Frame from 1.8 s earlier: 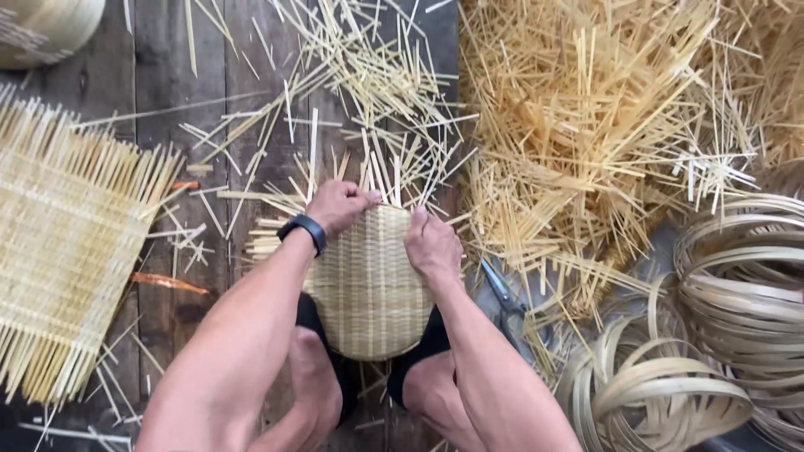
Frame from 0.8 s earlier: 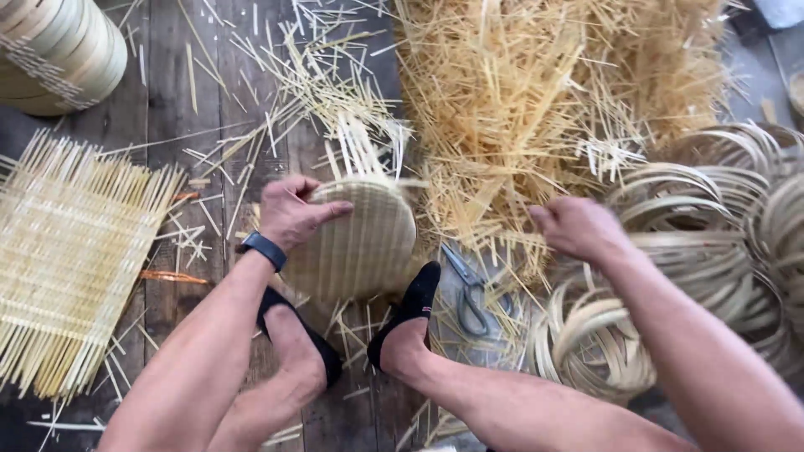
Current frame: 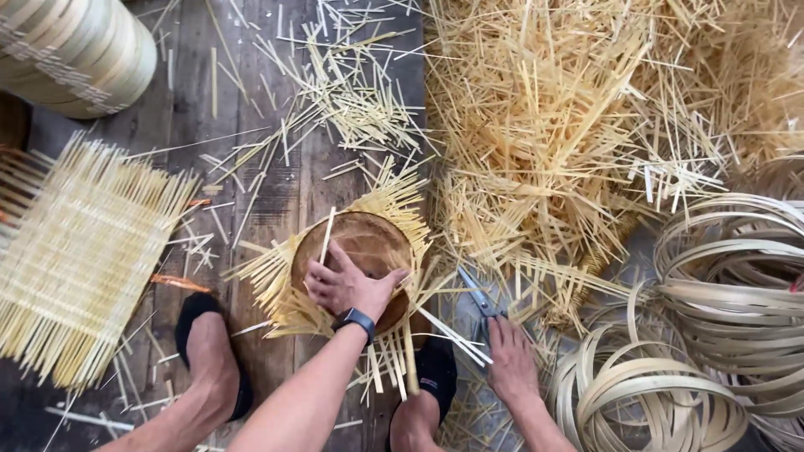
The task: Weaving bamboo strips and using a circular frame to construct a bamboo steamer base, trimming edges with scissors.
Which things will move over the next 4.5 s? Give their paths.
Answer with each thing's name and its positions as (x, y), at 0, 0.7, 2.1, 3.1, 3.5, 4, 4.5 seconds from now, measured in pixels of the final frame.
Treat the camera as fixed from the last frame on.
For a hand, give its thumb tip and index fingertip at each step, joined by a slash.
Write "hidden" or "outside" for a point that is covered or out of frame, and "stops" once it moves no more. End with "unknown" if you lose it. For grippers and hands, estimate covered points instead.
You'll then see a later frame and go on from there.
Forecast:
round woven bamboo base: (354, 271) (353, 309) (357, 295) (359, 306) (353, 308) stops
round wooden mold: (354, 269) (354, 306) (359, 294) (359, 306) (353, 308) stops
gray metal scissors: (487, 310) (483, 344) (441, 290) (449, 284) (443, 288) (434, 284) (419, 273)
left hand: (406, 271)/(327, 239) (363, 345)/(384, 277) (372, 321)/(358, 256) (355, 334)/(373, 272) (394, 317)/(353, 268) (380, 337)/(372, 291) (364, 356)/(379, 308)
right hand: (506, 356)/(503, 317) (501, 376)/(526, 341) (440, 309)/(473, 301) (461, 297)/(474, 285) (453, 294)/(471, 289) (446, 292)/(462, 282) (443, 284)/(456, 275)

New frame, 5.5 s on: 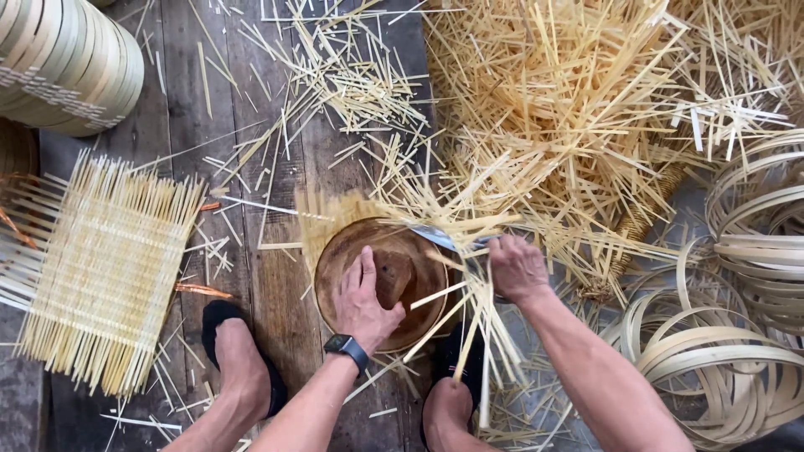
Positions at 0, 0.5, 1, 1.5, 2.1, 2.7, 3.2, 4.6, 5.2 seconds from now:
round woven bamboo base: (382, 285) (383, 285) (380, 285) (382, 292) (379, 292) (378, 299) (378, 296) (403, 300) (406, 316)
round wooden mold: (382, 285) (383, 285) (380, 285) (382, 292) (379, 292) (378, 299) (378, 296) (403, 301) (405, 313)
gray metal scissors: (465, 247) (471, 247) (462, 232) (453, 236) (454, 245) (453, 247) (520, 196) (520, 279) (520, 279)
bunch of bamboo trimmings: (470, 257) (457, 252) (453, 244) (451, 242) (464, 239) (453, 247) (499, 187) hidden hidden
left hand: (400, 303)/(359, 243) (390, 315)/(386, 246) (417, 309)/(394, 264) (398, 330)/(405, 272) (399, 335)/(400, 288) (389, 344)/(399, 307) (386, 349)/(399, 312) (360, 234)/(362, 238) (346, 274)/(345, 276)
right hand: (494, 244)/(499, 241) (494, 247)/(507, 251) (485, 239)/(493, 235) (493, 238)/(496, 240) (493, 250)/(494, 247) (486, 254)/(492, 255) (529, 202)/(532, 209) (540, 205)/(520, 222) (467, 305)/(465, 306)

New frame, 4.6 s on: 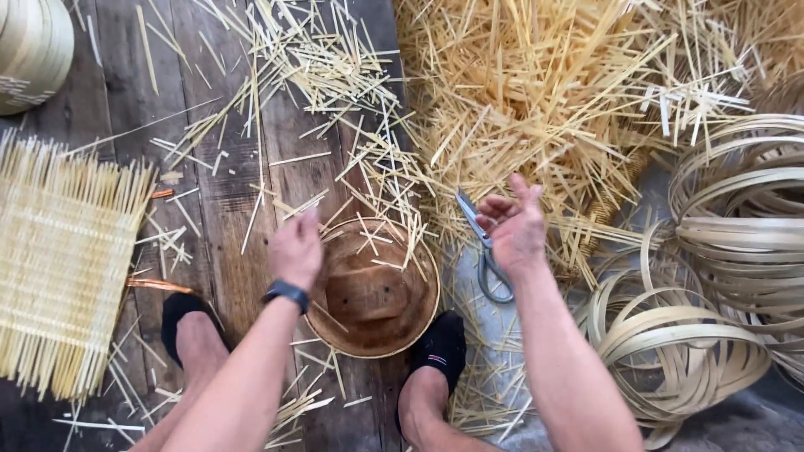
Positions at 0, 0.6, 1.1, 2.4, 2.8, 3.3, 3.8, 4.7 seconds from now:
round woven bamboo base: (372, 288) (375, 304) (367, 269) (368, 264) (360, 250) (312, 280) outside outside
round wooden mold: (372, 289) (374, 301) (368, 267) (393, 278) (385, 274) (466, 288) (443, 279) (359, 247)
square woven bamboo mat: (57, 264) (57, 264) (57, 264) (57, 264) (57, 264) (57, 264) (57, 264) outside
left hand: (323, 222)/(326, 226) (311, 264)/(311, 266) (324, 307)/(333, 302) (352, 307)/(343, 258) (313, 290)/(329, 258) (292, 323)/(302, 318) (233, 224)/(196, 199) (105, 314)/(99, 305)
right hand: (507, 188)/(487, 205) (436, 291)/(435, 291) (417, 295)/(413, 300) (395, 275)/(391, 266) (395, 279)/(385, 270) (506, 286)/(476, 275) (479, 277)/(452, 257) (418, 271)/(399, 280)

